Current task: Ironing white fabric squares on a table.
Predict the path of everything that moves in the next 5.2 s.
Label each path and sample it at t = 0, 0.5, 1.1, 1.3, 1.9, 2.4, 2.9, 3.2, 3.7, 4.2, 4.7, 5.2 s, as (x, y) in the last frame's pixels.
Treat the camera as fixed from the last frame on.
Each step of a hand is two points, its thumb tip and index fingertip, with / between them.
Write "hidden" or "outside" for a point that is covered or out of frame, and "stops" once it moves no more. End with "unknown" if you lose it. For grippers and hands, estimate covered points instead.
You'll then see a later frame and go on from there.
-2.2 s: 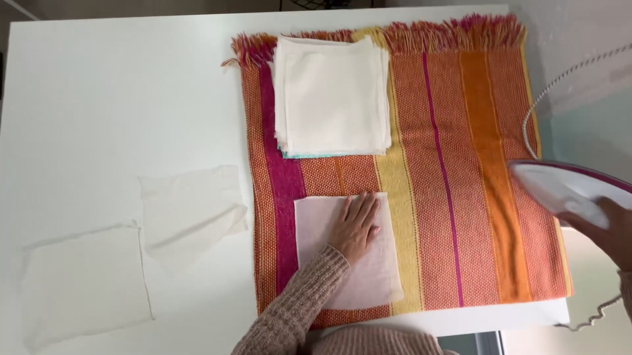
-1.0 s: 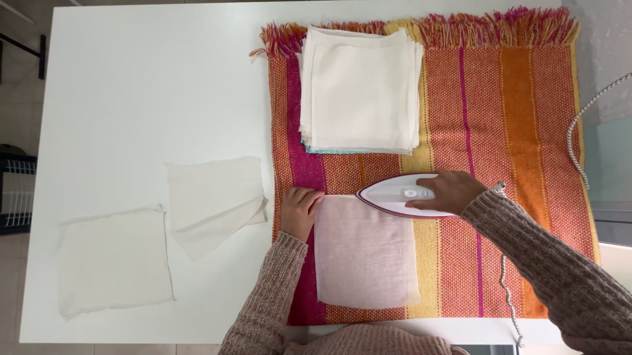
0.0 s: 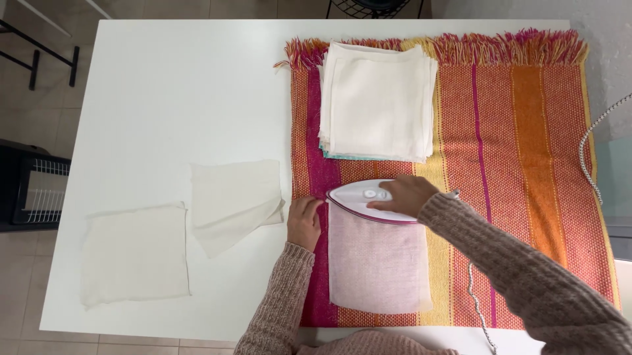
white and magenta iron: (383, 200) (362, 194) (366, 199) (385, 203) (428, 202) (391, 205) (377, 205) (412, 216) (468, 239) (495, 241) stops
left hand: (315, 208)/(323, 202) (297, 211)/(296, 204) (303, 211)/(303, 202) (326, 215)/(337, 197) (320, 211)/(331, 196) (314, 214)/(319, 194) (315, 216)/(316, 194) (315, 213)/(327, 190) (317, 214)/(330, 195) (347, 307)/(348, 292) (342, 313)/(342, 296) (345, 300)/(342, 297)
right hand: (370, 204)/(381, 189) (345, 195)/(360, 181) (352, 198)/(369, 188) (369, 199)/(384, 188) (417, 194)/(435, 190) (374, 204)/(393, 193) (361, 203)/(381, 190) (397, 209)/(418, 205) (459, 230)/(478, 228) (433, 303)/(426, 297) (430, 306)/(431, 299) (436, 300)/(439, 296)

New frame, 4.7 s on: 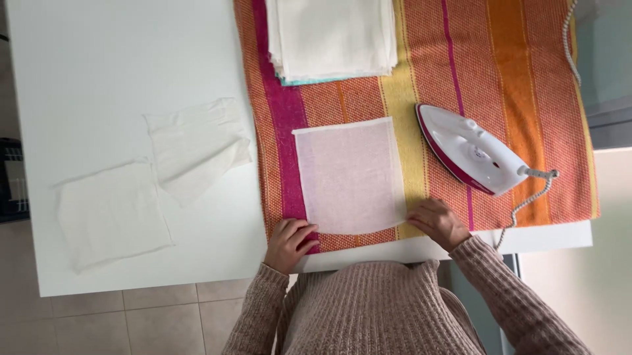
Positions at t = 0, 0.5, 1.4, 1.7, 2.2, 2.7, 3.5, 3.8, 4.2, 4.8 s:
left hand: (318, 240)/(317, 225) (318, 228)/(316, 226) (309, 226)/(305, 228) (309, 226)/(303, 226) (307, 228)/(303, 227) (308, 232)/(304, 230) (307, 228)/(302, 227) (307, 228)/(302, 226) (379, 257)/(389, 241) (400, 251)/(400, 220)
right hand: (405, 221)/(407, 215) (412, 215)/(415, 212) (410, 214)/(413, 210) (409, 212)/(413, 208) (407, 210)/(410, 208) (406, 218)/(411, 215) (410, 214)/(414, 211) (410, 212)/(413, 211) (410, 212)/(414, 209) (462, 139)/(489, 107)

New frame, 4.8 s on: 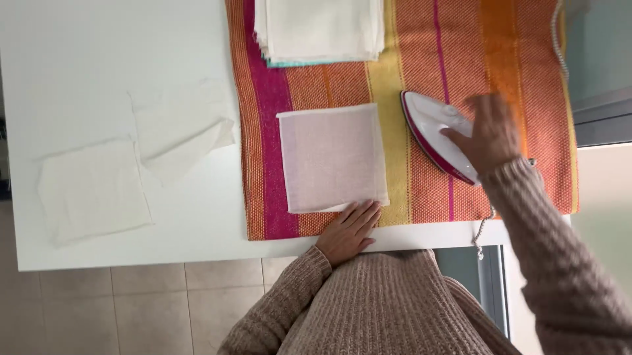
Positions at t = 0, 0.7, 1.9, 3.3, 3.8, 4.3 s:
white and magenta iron: (452, 138) (442, 215) (377, 210) (358, 216) (346, 212) (345, 209)
left hand: (377, 240)/(378, 209) (365, 226)/(378, 207) (295, 209)/(291, 209) (251, 206)/(257, 202) stops
right hand: (444, 131)/(471, 100) (432, 222)/(445, 213) (359, 225)/(372, 208) (341, 226)/(354, 206) (333, 225)/(344, 202) (329, 221)/(342, 199)

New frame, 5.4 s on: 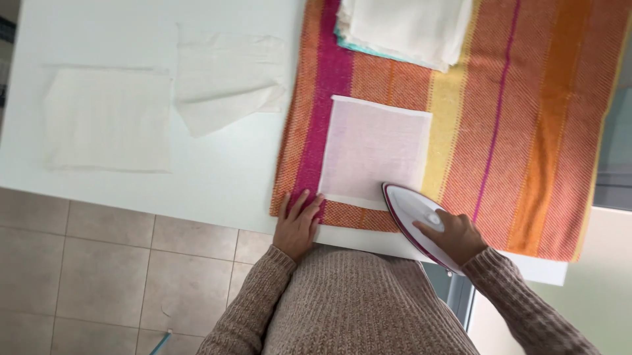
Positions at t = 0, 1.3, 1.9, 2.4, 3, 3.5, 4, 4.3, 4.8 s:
white and magenta iron: (427, 225) (475, 161) stops
white fabric square: (375, 154) (367, 149) outside outside stops
white fabric square: (229, 82) (229, 82) (229, 82) (229, 82) (217, 82) (311, 148) (409, 123) (384, 150) (373, 164)
left hand: (319, 215)/(320, 204) (321, 181)/(315, 182) outside outside (173, 47)/(164, 40) (324, 134)/(312, 83) (334, 115)/(334, 106) (331, 185)/(333, 188) (318, 171)/(315, 164)
right hand: (414, 227)/(431, 219) (343, 86)/(339, 79) outside outside (341, 119)/(341, 110) (334, 123)/(336, 112) (500, 117)/(501, 105) (449, 195)/(448, 188) (503, 208)/(532, 188)

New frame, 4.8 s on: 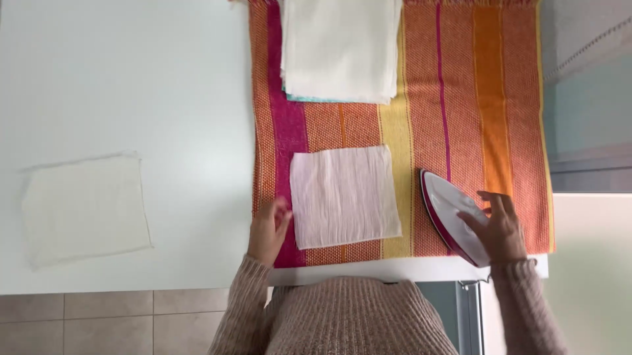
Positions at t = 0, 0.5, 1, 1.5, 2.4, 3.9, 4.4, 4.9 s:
white and magenta iron: (459, 219) (365, 229) (385, 191) (307, 195) (383, 221) (401, 185) (474, 173) (478, 182)
white fabric square: (345, 196) (345, 196) (345, 196) (345, 196) (345, 196) (345, 196) (331, 193) (334, 171)
left hand: (290, 211)/(288, 205) (304, 171)/(296, 163) (285, 165)/(284, 151) (262, 155)/(261, 140) (321, 202)/(314, 173) (306, 178)/(293, 152) (367, 156)/(372, 136) (327, 115)/(327, 106)
right hand: (460, 213)/(480, 190) (364, 233)/(358, 225) (387, 172)/(392, 185) (299, 179)/(318, 180) (405, 204)/(394, 214) (396, 167)/(411, 174) (449, 154)/(472, 147) (379, 174)/(379, 167)

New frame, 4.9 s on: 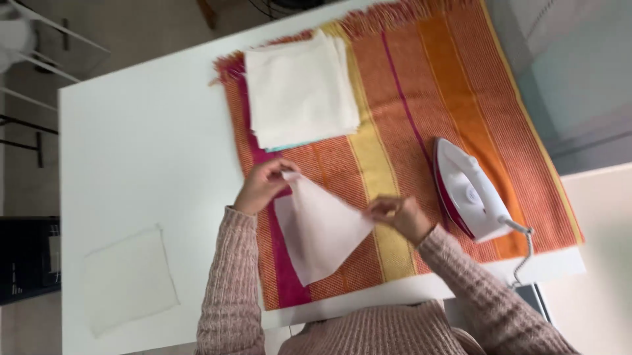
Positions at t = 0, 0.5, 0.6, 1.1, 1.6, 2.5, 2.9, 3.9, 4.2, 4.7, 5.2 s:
white and magenta iron: (469, 192) (469, 192) (469, 192) (469, 192) (469, 192) (469, 192) (469, 192) (432, 203) (410, 194) (390, 190) (362, 188)
white fabric square: (321, 225) (313, 201) (317, 215) (334, 260) (338, 260) (335, 253) (336, 250) (324, 248) stops
left hand: (298, 179)/(298, 170) (266, 227)/(271, 223) (285, 259)/(283, 254) (285, 276)/(298, 270) (297, 224)/(295, 219) (285, 215)/(290, 211) (301, 214)/(304, 200) (362, 222)/(357, 197) (354, 229)/(354, 198) (319, 204)/(320, 201) (287, 212)/(291, 208)
right hand: (369, 217)/(368, 210) (389, 212)/(385, 206) (399, 241)/(393, 232) (394, 252)/(393, 242) (368, 206)/(370, 199) (373, 196)/(371, 194) (371, 196)/(367, 195) (423, 202)/(436, 189) (404, 202)/(417, 188) (388, 202)/(400, 187) (359, 199)/(372, 185)

